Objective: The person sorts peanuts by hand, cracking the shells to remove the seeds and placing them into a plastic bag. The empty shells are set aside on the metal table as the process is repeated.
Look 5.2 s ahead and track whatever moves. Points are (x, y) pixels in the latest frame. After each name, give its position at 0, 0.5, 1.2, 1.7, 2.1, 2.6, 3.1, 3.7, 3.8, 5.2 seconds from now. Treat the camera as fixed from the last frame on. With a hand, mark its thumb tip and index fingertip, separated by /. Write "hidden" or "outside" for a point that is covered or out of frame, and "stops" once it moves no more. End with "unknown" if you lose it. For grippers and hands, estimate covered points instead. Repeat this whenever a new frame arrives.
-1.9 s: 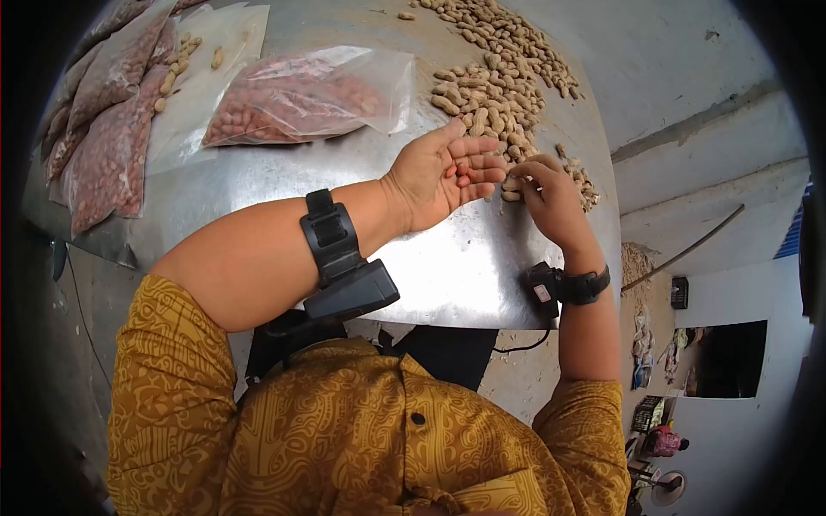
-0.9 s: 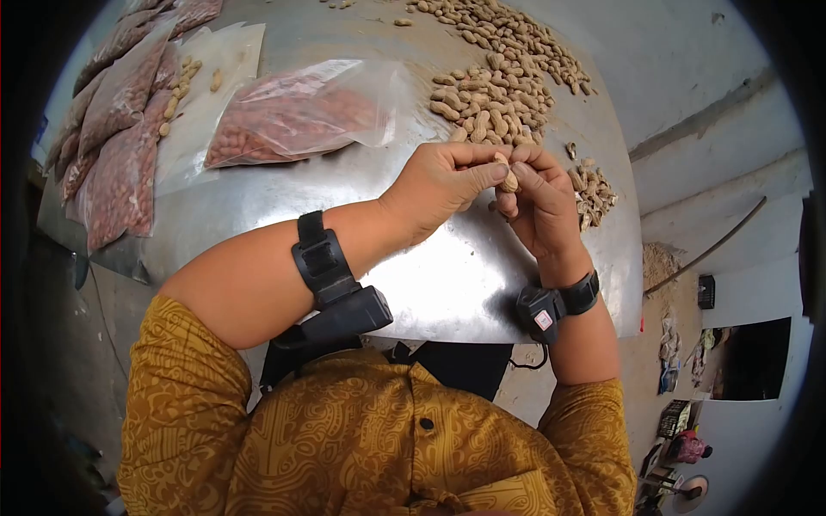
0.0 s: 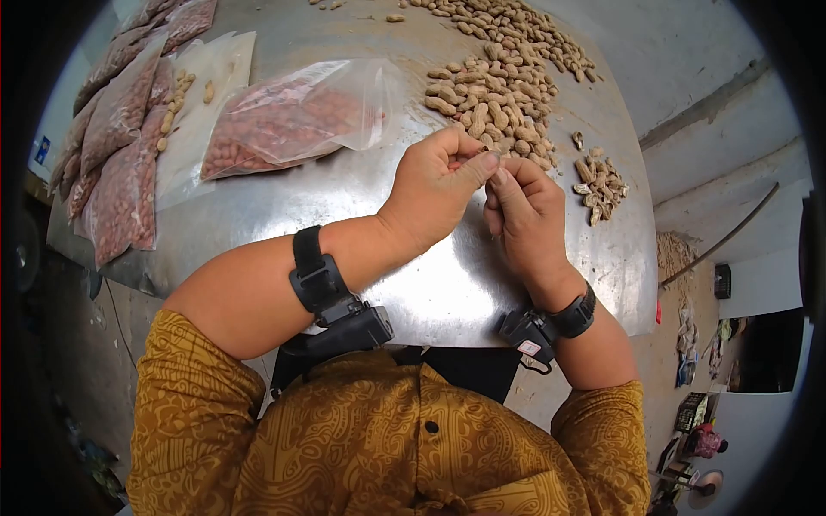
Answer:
tan peanut pod: (494, 161) (499, 156) (493, 149) (514, 121) hidden hidden hidden hidden hidden hidden
small tan peanut pod: (492, 208) (492, 208) (492, 208) (492, 208) (492, 208) (498, 148) (490, 153) (485, 156) (485, 158) (522, 171)
left hand: (494, 160)/(487, 158) (495, 152)/(499, 154) (471, 141)/(495, 142) (452, 134)/(479, 146) (446, 132)/(479, 145) (446, 131)/(480, 136) (488, 157)/(493, 145) (486, 159)/(487, 166) (487, 157)/(488, 165) (481, 156)/(504, 160)
right hand: (495, 170)/(484, 177) (516, 155)/(500, 172) (512, 152)/(495, 152) (515, 135)/(518, 123) (545, 183)/(554, 167) (526, 141)/(520, 130) (501, 164)/(500, 145) (486, 177)/(485, 150) (488, 174)/(484, 149) (536, 173)/(530, 156)

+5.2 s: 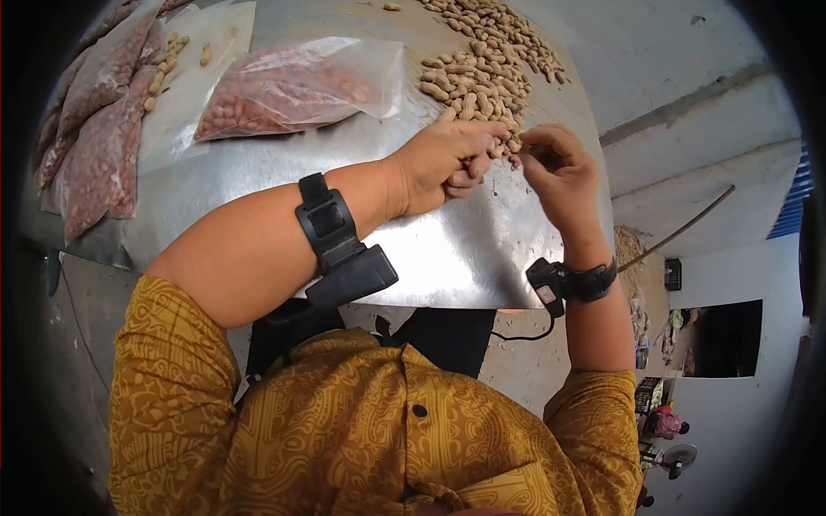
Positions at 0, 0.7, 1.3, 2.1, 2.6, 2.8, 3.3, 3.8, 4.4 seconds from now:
tan peanut pod: hidden hidden hidden (530, 120) (487, 123) (488, 126) (494, 122) (493, 121) (458, 114)
left hand: (487, 135)/(503, 141) (464, 111)/(477, 121) (467, 110)/(484, 133) (476, 120)/(480, 117) (491, 128)/(491, 121) (489, 128)/(485, 129) (487, 122)/(486, 127) (471, 112)/(485, 122) (457, 121)/(456, 127)
right hand: (528, 153)/(524, 139) (521, 164)/(515, 155) (510, 144)/(510, 136) (533, 116)/(527, 111) (499, 124)/(483, 127) (490, 136)/(476, 135) (502, 129)/(489, 134) (508, 122)/(493, 119) (474, 120)/(476, 105)

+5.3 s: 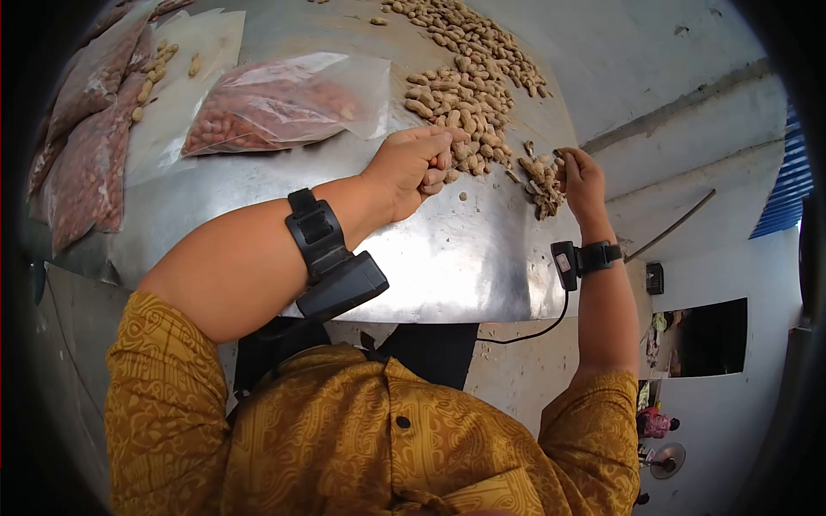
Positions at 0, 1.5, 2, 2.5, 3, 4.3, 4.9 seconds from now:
left hand: (450, 137)/(461, 141) (480, 144)/(479, 137) (461, 137)/(459, 145) (470, 141)/(471, 148) (460, 131)/(473, 130) (435, 113)/(448, 136) (445, 120)/(451, 132)
right hand: (566, 155)/(558, 155) (483, 143)/(464, 134) (467, 148)/(455, 158) (484, 142)/(470, 153) (492, 142)/(478, 143) (510, 148)/(509, 137) (475, 111)/(471, 94)

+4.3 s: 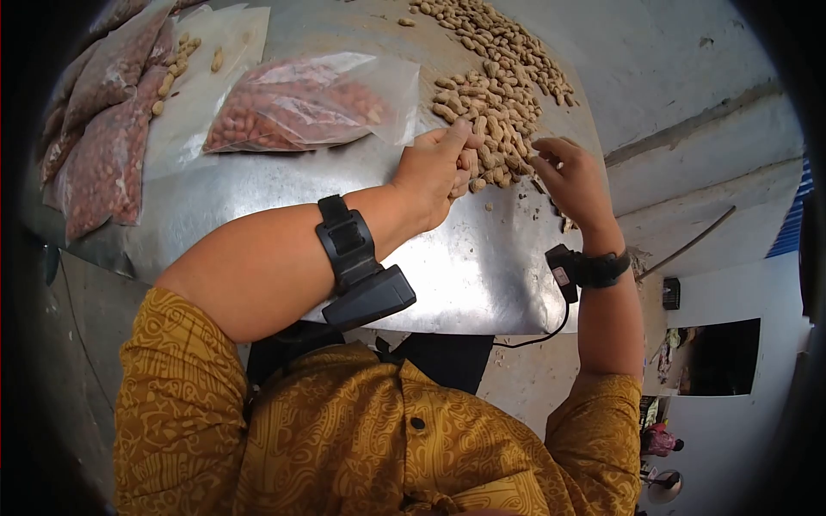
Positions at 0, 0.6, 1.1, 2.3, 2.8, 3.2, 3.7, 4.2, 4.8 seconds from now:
tan peanut pod: hidden (492, 113) (513, 150) (504, 151) (480, 146) (476, 156) (493, 150) (513, 149) (503, 154)
left hand: (464, 121)/(476, 145) (474, 128)/(479, 141) (505, 160)/(505, 149) (497, 145)/(504, 155) (471, 135)/(469, 151) (472, 141)/(471, 154) (482, 149)/(480, 158) (498, 153)/(497, 149) (493, 167)/(494, 149)
right hand: (538, 159)/(537, 148) (504, 120)/(500, 102) (518, 157)/(514, 135) (526, 154)/(515, 139) (494, 167)/(488, 141) (485, 167)/(476, 143) (492, 160)/(482, 140) (528, 146)/(504, 140) (514, 156)/(489, 156)

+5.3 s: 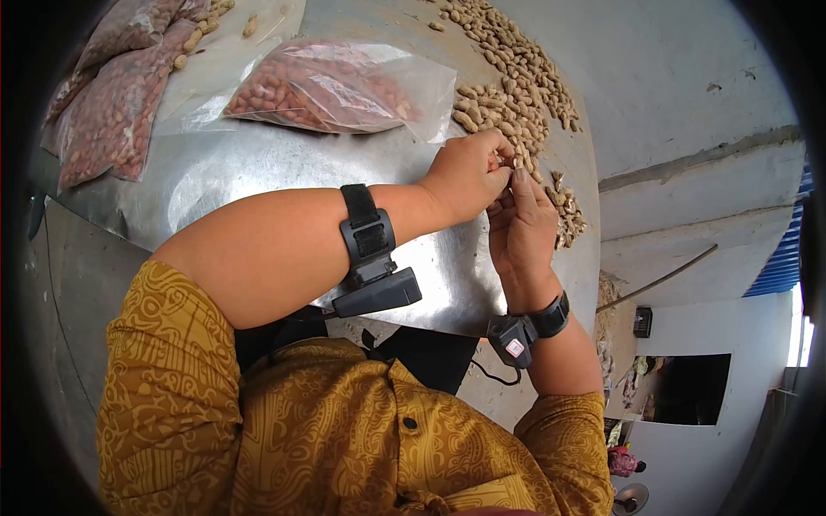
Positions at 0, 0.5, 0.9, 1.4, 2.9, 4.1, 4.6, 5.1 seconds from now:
handful of red peanut kernels: hidden hidden hidden hidden (513, 177) (554, 201) (519, 184) (494, 145)
tan peanut pod: (518, 163) (519, 167) (521, 171) (528, 179) hidden hidden hidden hidden
left hand: (508, 173)/(505, 157) (512, 176)/(513, 158) (512, 176)/(519, 158) (516, 154)/(517, 156) (522, 134)/(541, 168) (509, 146)/(550, 159) (504, 121)/(550, 134) (594, 221)/(592, 207)
right hand: (524, 169)/(503, 165) (522, 174)/(505, 169) (526, 178)/(508, 176) (537, 183)/(521, 176) (530, 199)/(509, 182) (643, 234)/(619, 165) (608, 209)/(575, 164) (524, 195)/(496, 171)

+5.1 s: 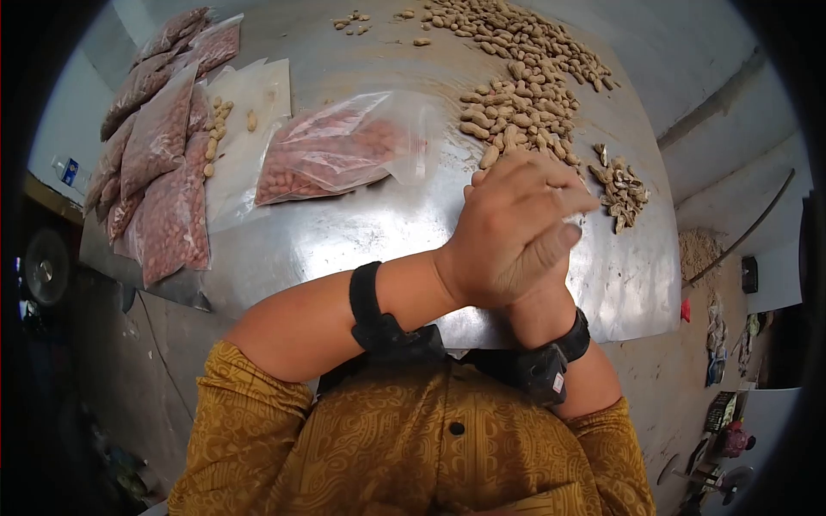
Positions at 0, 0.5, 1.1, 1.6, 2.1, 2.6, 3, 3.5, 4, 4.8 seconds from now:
handful of red peanut kernels: (477, 160) (460, 132) hidden hidden hidden hidden hidden hidden hidden hidden
left hand: (579, 224)/(587, 201) (490, 334)/(471, 317) (480, 326)/(469, 311) (489, 301)/(498, 286) (500, 232)/(504, 215) (520, 164)/(528, 148) (517, 177)/(522, 157) (528, 185)/(527, 163) (518, 181)/(517, 165) (516, 168)/(518, 170)
right hand: (539, 195)/(502, 179) (479, 93)/(447, 104) (412, 78)/(393, 90) (467, 155)/(447, 145) (538, 172)/(535, 160) (512, 185)/(514, 178) (529, 198)/(529, 191) (539, 161)/(528, 146) (526, 169)/(522, 168) (533, 161)/(520, 160)

